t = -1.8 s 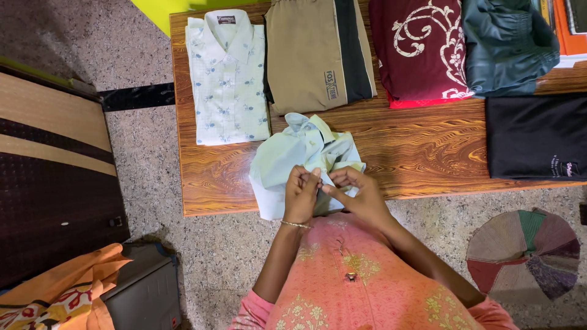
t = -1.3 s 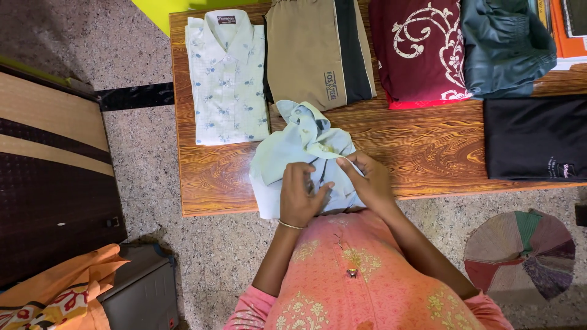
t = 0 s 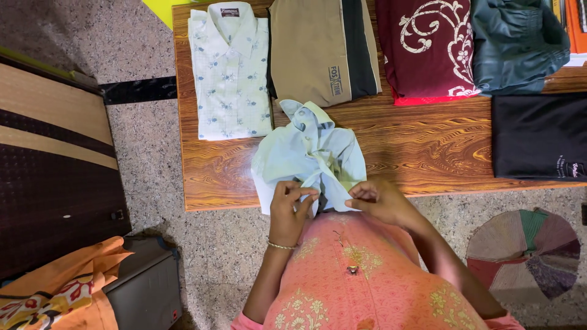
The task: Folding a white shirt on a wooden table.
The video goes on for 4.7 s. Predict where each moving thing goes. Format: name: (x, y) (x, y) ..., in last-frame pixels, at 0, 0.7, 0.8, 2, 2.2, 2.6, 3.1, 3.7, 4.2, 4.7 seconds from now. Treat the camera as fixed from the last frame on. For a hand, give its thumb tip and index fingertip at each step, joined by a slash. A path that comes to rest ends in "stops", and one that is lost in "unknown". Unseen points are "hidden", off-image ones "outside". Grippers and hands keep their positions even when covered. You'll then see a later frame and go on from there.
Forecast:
left hand: (315, 197)/(312, 189) (310, 200)/(311, 198) (310, 200)/(312, 198) (314, 192)/(315, 187) (318, 193)/(318, 188) (324, 192)/(324, 191) (316, 193)/(315, 197) (313, 181)/(311, 183) (315, 179)/(312, 179) (312, 181)/(310, 175)
right hand: (347, 204)/(349, 200) (320, 197)/(324, 190) (320, 198)/(323, 191) (330, 196)/(323, 190) (330, 195)/(326, 190) (330, 194)/(332, 189) (328, 201)/(327, 196) (324, 202)/(329, 191) (330, 199)/(330, 187) (330, 198)/(329, 190)

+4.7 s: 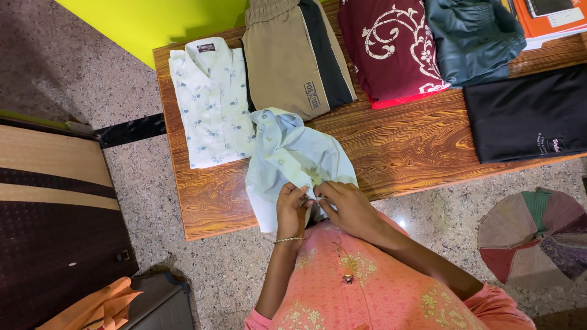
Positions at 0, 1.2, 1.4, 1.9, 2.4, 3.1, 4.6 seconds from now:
left hand: (303, 188)/(301, 183) (317, 191)/(308, 184) (316, 190)/(310, 183) (316, 193)/(312, 189) (315, 192)/(312, 187) (311, 200)/(308, 201) (311, 198)/(312, 198)
right hand: (321, 202)/(319, 195) (333, 186)/(337, 184) (341, 181)/(347, 174) (347, 197)/(352, 194) (348, 201)/(352, 196) (320, 197)/(326, 191) (324, 200)/(321, 199)

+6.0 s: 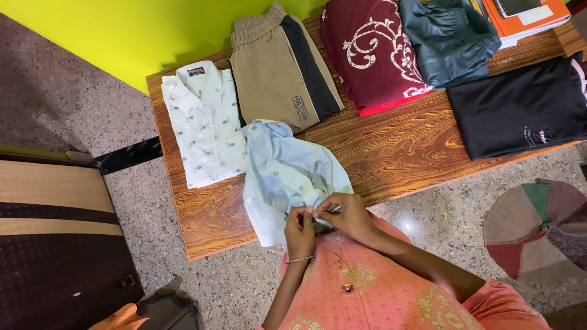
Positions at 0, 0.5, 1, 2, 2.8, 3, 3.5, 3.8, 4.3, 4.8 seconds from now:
pale blue-white button-up shirt: (292, 179) (295, 180) (298, 181) (293, 184) (297, 160) (301, 167) (297, 172) (291, 173) stops
left hand: (310, 208)/(311, 214) (312, 205)/(314, 206) (307, 201)/(306, 197) (275, 144)/(274, 149) (307, 173)/(289, 167) (291, 189)/(287, 182) (275, 224)/(276, 210) (280, 227)/(275, 215) (275, 226)/(273, 218) (268, 215)/(262, 211)
right hand: (317, 213)/(321, 209) (325, 204)/(324, 205) (321, 215)/(326, 211) (298, 164)/(297, 151) (334, 162)/(334, 148) (350, 158)/(347, 148) (343, 173)/(345, 163) (342, 176)/(339, 164) (319, 193)/(324, 184) (324, 185)/(323, 179)

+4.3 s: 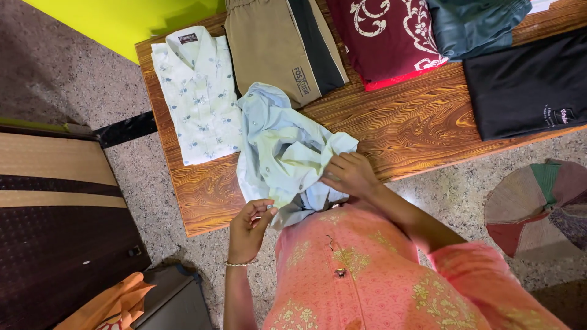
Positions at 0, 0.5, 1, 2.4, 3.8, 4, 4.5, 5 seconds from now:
left hand: (274, 212)/(272, 203) (266, 201)/(260, 196) (268, 209)/(264, 204) (311, 199)/(313, 193) (319, 196)/(317, 196) (317, 194)/(317, 197) stops
right hand: (321, 179)/(327, 170) (327, 171)/(326, 165) (344, 182)/(345, 180) (320, 202)/(321, 196) (323, 199)/(327, 197) (322, 201)/(325, 193) (325, 203)/(322, 197) (328, 198)/(327, 195)

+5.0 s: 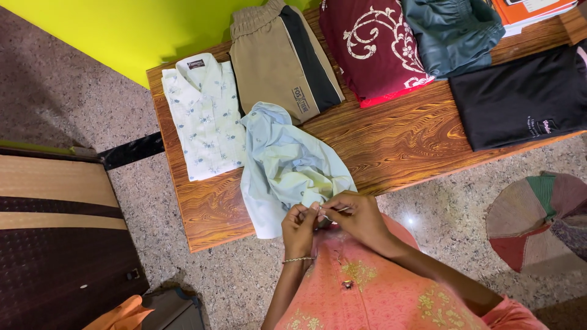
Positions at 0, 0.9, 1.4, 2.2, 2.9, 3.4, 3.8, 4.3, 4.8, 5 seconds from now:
left hand: (315, 205)/(315, 210) (322, 202)/(319, 207) (331, 208)/(322, 208) (340, 213)/(329, 207) (325, 208)/(328, 206) (325, 209)/(327, 203) (330, 216)/(326, 211) (324, 207)/(326, 207) (323, 204)/(326, 202) (324, 205)/(326, 202)
right hand: (326, 211)/(325, 208) (337, 199)/(334, 197) (337, 201)/(331, 202) (337, 205)/(341, 205) (338, 204)/(338, 200) stops

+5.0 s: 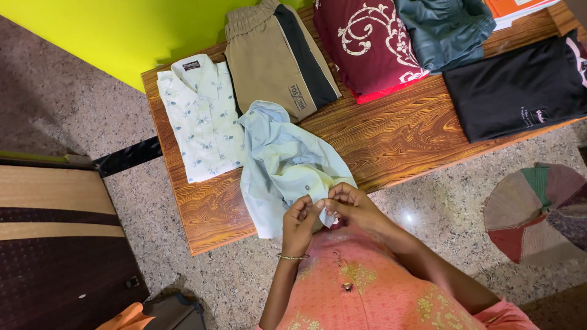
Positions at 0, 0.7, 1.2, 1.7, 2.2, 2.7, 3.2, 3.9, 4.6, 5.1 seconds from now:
pale blue-white button-up shirt: (291, 168) (289, 169) (283, 171) (293, 173) (292, 176) (295, 178) (289, 175) (281, 169) (274, 169) (276, 167)
left hand: (318, 204)/(320, 201) (319, 207)/(319, 202) (291, 178)/(287, 174) (335, 193)/(328, 180) (339, 188)/(341, 174) (334, 188)/(336, 185) (269, 186)/(274, 185) (299, 199)/(301, 193) (312, 198)/(312, 195) (313, 199)/(314, 194)
right hand: (328, 202)/(329, 201) (326, 198)/(326, 200) (325, 196)/(324, 196) (361, 154)/(343, 161) (350, 183)/(341, 181) (356, 176)/(370, 163) (356, 188)/(356, 184) (316, 193)/(318, 189) (321, 200)/(321, 188) (319, 199)/(320, 187)

